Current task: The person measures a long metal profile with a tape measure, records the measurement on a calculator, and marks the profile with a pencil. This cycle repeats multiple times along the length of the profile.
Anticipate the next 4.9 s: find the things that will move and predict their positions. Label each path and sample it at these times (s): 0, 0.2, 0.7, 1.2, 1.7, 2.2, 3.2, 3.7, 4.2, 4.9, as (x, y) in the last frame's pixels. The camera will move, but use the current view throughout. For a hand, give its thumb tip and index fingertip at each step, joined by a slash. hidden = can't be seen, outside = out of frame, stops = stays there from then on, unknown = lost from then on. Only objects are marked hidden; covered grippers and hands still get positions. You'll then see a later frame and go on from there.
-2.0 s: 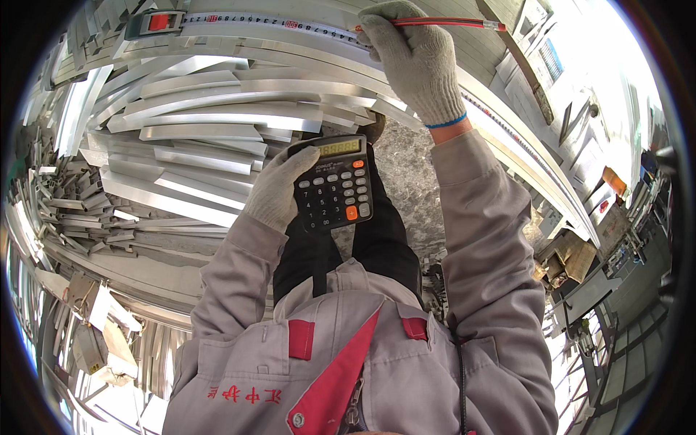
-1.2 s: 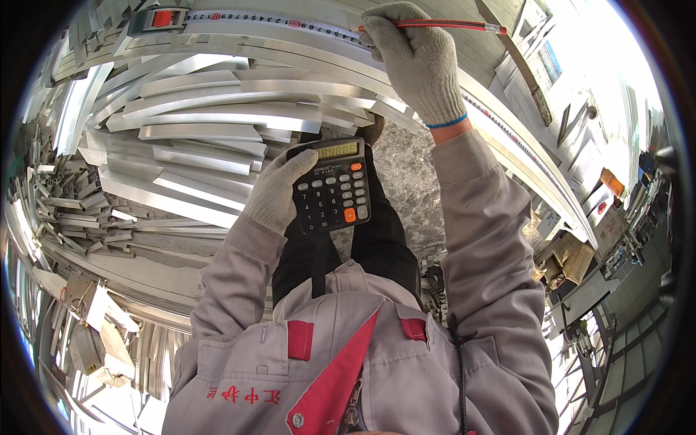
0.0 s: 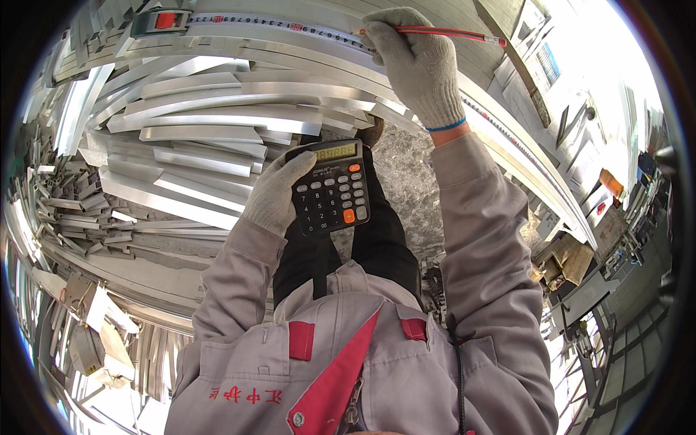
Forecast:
black calculator: (328, 186) (328, 187) (323, 190) (322, 196) (321, 198) (325, 215) (282, 241) (265, 237) (319, 263) (337, 255)
red pencil: (434, 32) (440, 36) (440, 57) (428, 59) (452, 77) (430, 234) (430, 307) (437, 328) (413, 349) (410, 342)
left hand: (308, 154)/(315, 152) (308, 155)/(314, 150) (300, 159)/(308, 153) (299, 164)/(308, 160) (297, 167)/(305, 160) (285, 189)/(305, 174) (221, 231)/(249, 198) (200, 227)/(227, 196) (268, 255)/(291, 200) unknown
right hand: (376, 26)/(372, 27) (383, 23)/(376, 19) (382, 37)/(381, 29) (375, 39)/(375, 33) (409, 47)/(405, 36) (408, 209)/(400, 196) (402, 295)/(402, 288) (417, 308)/(410, 301) (402, 324)/(391, 354) (396, 318)/(388, 348)

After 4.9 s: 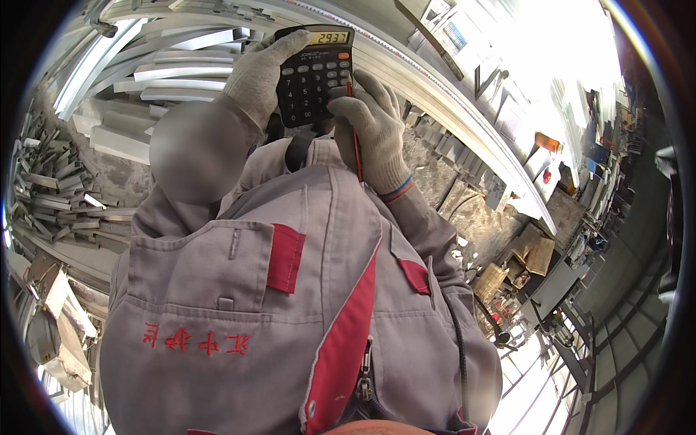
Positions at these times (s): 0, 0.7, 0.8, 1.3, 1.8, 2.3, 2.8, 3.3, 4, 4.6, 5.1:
black calculator: (303, 73) (315, 65) (316, 63) (305, 62) (302, 74) (309, 86) (310, 92) (309, 88) (317, 82) (310, 81) (314, 75)
red pencil: (355, 128) (340, 128) (330, 129) (378, 135) (368, 145) (417, 150) (433, 143) (445, 112) (455, 83) (446, 71) (433, 57)
right hand: (342, 117)/(336, 107) (320, 121)/(314, 113) (314, 124)/(306, 116) (364, 109)/(358, 106) (354, 116)/(350, 115) (402, 123)/(402, 105) (413, 115)/(410, 97) (426, 90)/(421, 80) (434, 68)/(427, 66) (424, 57)/(416, 54) (414, 47)/(405, 47)

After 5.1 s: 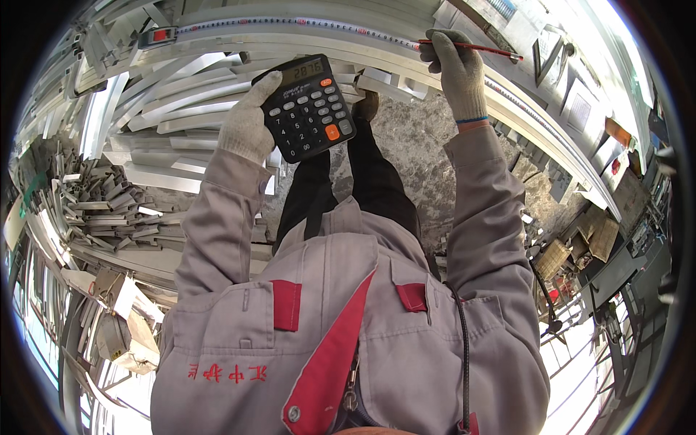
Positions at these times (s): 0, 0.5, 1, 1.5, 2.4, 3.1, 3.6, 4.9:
red pencil: (470, 46) (441, 22) (420, 14) (420, 14) (403, 7) outside stops
left hand: (274, 76)/(286, 76) (283, 71)/(299, 71) (283, 68)/(296, 70) (285, 65)/(297, 67) (285, 66)/(305, 67) (286, 70)/(300, 72) (284, 77)/(301, 79) (290, 78)/(306, 81)
right hand: (438, 35)/(427, 34) (405, 21)/(400, 25) (383, 14)/(379, 22) (382, 13)/(378, 20) (364, 8)/(361, 16) (335, 4)/(333, 12) stops

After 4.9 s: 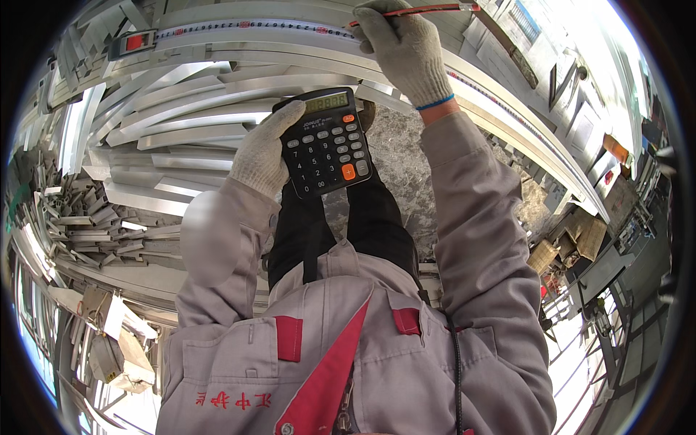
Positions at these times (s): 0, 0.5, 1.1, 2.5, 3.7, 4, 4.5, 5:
black calculator: (324, 142) (323, 144) (322, 144) (328, 203) (305, 208) (291, 210) (288, 211) (281, 217)
red pencil: (413, 11) (415, 12) (415, 13) (424, 4) (419, 213) (416, 216) (413, 219) (410, 220)
left hand: (305, 102)/(321, 104) (304, 102)/(320, 104) (294, 104)/(309, 104) (298, 168)/(317, 163) (265, 179)/(285, 171) (249, 183)/(265, 174) (244, 184)/(263, 173) (239, 191)/(257, 178)
right hand: (363, 11)/(362, 19) (364, 12)/(361, 21) (365, 12)/(362, 22) outside/(366, 1) (397, 204)/(388, 192) (397, 207)/(388, 196) (393, 210)/(385, 200) (388, 209)/(381, 197)

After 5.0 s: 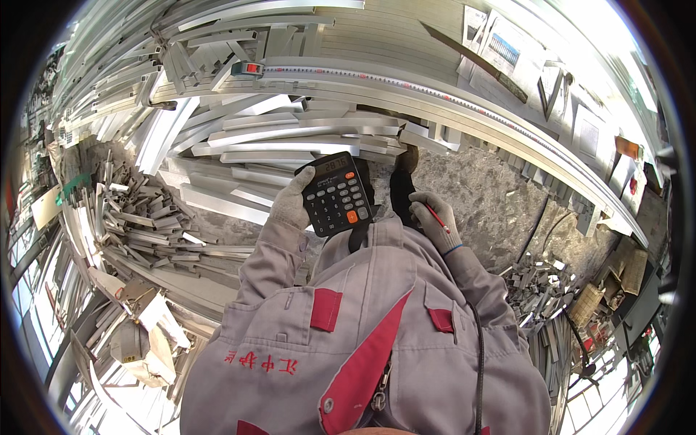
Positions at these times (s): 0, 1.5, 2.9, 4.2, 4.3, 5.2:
black calculator: (335, 194) (338, 174) (352, 175) (346, 173) (347, 175) (354, 168)
red pencil: (434, 215) (406, 227) (362, 221) (410, 235) (409, 233) (474, 196)
left hand: (310, 168)/(321, 167) (309, 143)/(323, 137) (335, 144)/(347, 138) (320, 142)/(341, 137) (319, 143)/(344, 138) (329, 134)/(338, 139)
right hand: (416, 205)/(411, 198) (390, 208)/(384, 204) (352, 231)/(344, 230) (397, 213)/(392, 219) (396, 212)/(392, 219) (451, 169)/(447, 147)

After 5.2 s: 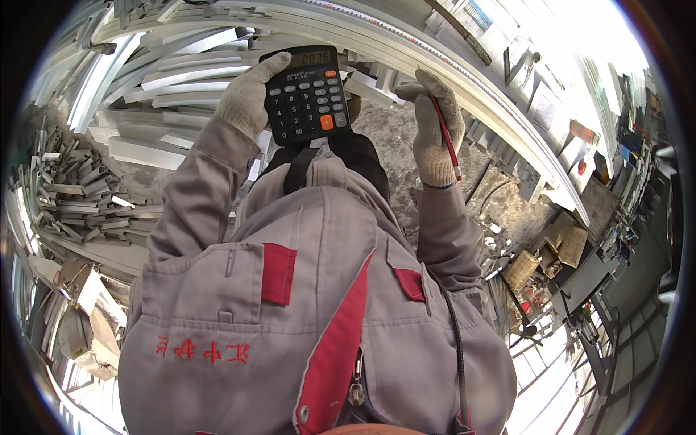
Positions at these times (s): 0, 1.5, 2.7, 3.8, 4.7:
black calculator: (306, 95) (321, 74) (324, 85) (319, 101) (317, 100)
red pencil: (444, 128) (451, 41) (407, 10) stops
left hand: (284, 54)/(291, 63) (304, 40)/(313, 45) (309, 51)/(324, 60) (307, 70)/(315, 79) (306, 69)/(312, 78)
right hand: (422, 98)/(418, 76) (426, 31)/(418, 33) (377, 6)/(372, 13) stops

